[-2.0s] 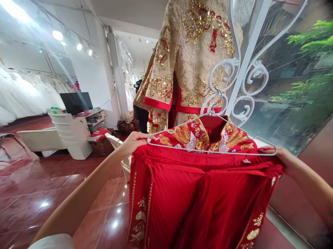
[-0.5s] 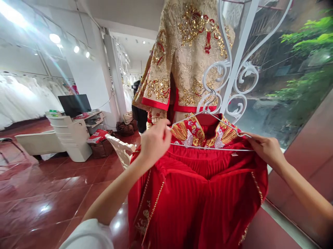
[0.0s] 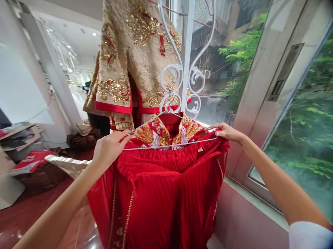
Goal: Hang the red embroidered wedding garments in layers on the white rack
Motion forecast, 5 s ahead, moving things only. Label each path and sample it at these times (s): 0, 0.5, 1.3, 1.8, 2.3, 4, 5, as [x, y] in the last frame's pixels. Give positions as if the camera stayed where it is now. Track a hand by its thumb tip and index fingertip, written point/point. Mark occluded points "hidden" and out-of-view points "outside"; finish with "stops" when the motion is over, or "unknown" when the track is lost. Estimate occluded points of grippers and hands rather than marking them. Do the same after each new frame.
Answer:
red embroidered pleated skirt: [166, 194] [169, 191] [170, 199] [162, 199] [151, 192] [173, 202] [169, 197]
white wire hanger: [171, 131] [168, 129] [164, 131] [156, 131] [165, 130] [170, 131] [166, 131]
left hand: [131, 137]/[130, 133] [134, 137]/[133, 133] [120, 151]/[110, 154] [92, 135]/[89, 138] [77, 81]/[72, 86] [99, 190]/[103, 188] [109, 142]/[117, 143]
right hand: [213, 136]/[205, 131] [215, 108]/[218, 109] [174, 116]/[174, 112] [163, 110]/[172, 104] [163, 110]/[172, 104] [163, 110]/[170, 107] [164, 111]/[170, 108]

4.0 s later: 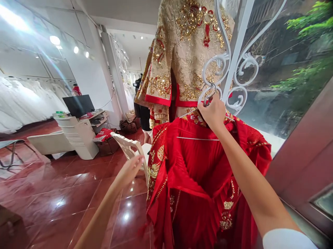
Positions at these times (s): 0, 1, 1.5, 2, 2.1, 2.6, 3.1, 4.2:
red embroidered pleated skirt: [200, 190] [197, 184] [201, 183] [197, 178] [197, 180] [191, 176] [194, 181] [197, 185]
left hand: [145, 160]/[146, 159] [153, 126]/[158, 128] [171, 135]/[167, 144] [172, 103]/[168, 111] [182, 123]/[178, 130] [183, 119]/[181, 119] [170, 105]/[171, 112] [198, 138]/[194, 144]
right hand: [202, 103]/[209, 100] [202, 103]/[208, 101] [203, 103]/[208, 101] [203, 103]/[209, 100] [202, 103]/[208, 100] [228, 121]/[229, 120] [252, 109]/[249, 111] [225, 138]/[225, 144]

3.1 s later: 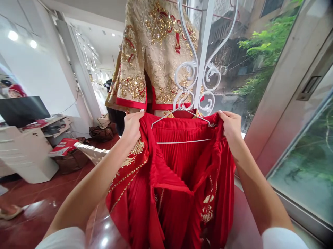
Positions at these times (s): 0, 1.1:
left hand: [143, 110]/[145, 117] [175, 143]/[172, 148]
right hand: [219, 112]/[217, 114] [200, 140]/[200, 145]

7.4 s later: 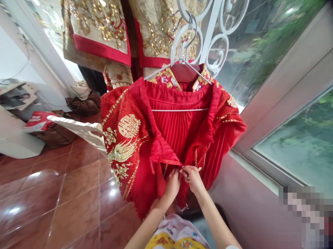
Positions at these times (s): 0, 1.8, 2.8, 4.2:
red embroidered pleated skirt: [169, 145] [166, 154] [170, 150] [171, 149]
left hand: [178, 173]/[181, 170] [184, 159]/[186, 158] [182, 157]/[184, 159] [182, 157]/[175, 153]
right hand: [182, 167]/[181, 173] [183, 147]/[181, 152] [187, 150]/[190, 158] [180, 166]/[180, 169]

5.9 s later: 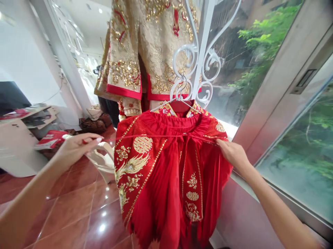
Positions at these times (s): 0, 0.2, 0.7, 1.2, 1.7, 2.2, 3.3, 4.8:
red embroidered pleated skirt: [172, 176] [172, 176] [174, 179] [174, 183] [176, 185] [176, 185] [173, 184] [173, 175]
right hand: [221, 144]/[216, 142] [215, 151]/[214, 146] [189, 144]/[192, 146] [190, 142]/[193, 148] [212, 120]/[217, 131] [205, 131]/[207, 138] [187, 124]/[182, 125] [210, 123]/[206, 117]

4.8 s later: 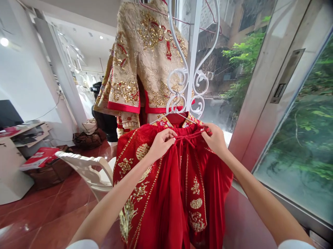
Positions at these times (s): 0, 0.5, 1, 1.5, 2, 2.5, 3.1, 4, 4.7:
red embroidered pleated skirt: [174, 187] [172, 185] [173, 184] [176, 182] [179, 185] [176, 179] [174, 177] [176, 185] [170, 183]
left hand: [176, 140]/[177, 138] [186, 138]/[186, 136] [186, 141]/[183, 141] [165, 137]/[161, 135] [165, 132]/[165, 131] [153, 128]/[150, 128] [151, 127]/[150, 129] [130, 154]/[122, 142] [140, 177]/[136, 171]
right hand: [205, 132]/[200, 127] [200, 140]/[201, 137] [192, 152]/[194, 158] [198, 133]/[192, 131] [195, 125]/[195, 122] [197, 125]/[196, 127] [199, 129]/[197, 126] [218, 143]/[217, 138] [210, 161]/[218, 148]

